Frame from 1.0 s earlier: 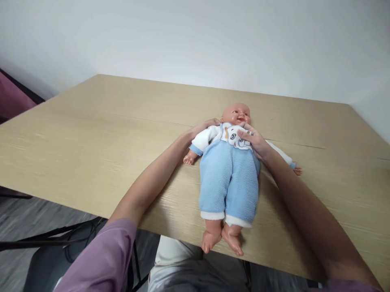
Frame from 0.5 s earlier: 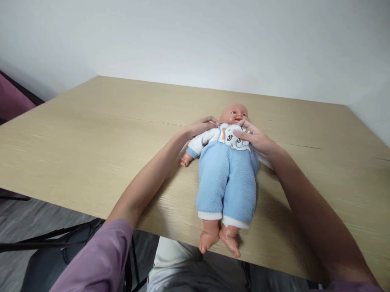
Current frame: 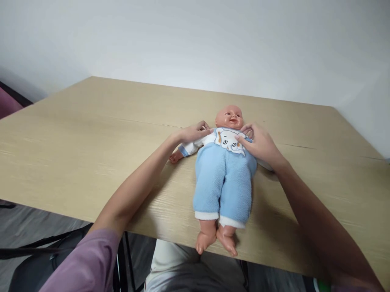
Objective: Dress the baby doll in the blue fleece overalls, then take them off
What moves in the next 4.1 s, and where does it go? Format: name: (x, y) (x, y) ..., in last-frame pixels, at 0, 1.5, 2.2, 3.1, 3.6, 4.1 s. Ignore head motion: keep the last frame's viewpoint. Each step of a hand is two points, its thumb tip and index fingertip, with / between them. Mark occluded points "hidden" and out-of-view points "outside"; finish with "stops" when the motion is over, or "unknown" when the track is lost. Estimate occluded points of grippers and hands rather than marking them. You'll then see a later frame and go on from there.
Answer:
left hand: (217, 132)/(209, 132) (255, 152)/(256, 145) (255, 141)/(248, 140) (250, 135)/(244, 137) (245, 130)/(241, 131) (242, 133)/(244, 130)
right hand: (236, 137)/(241, 133) (252, 147)/(265, 140) (256, 151)/(254, 151) (257, 135)/(258, 146) unknown

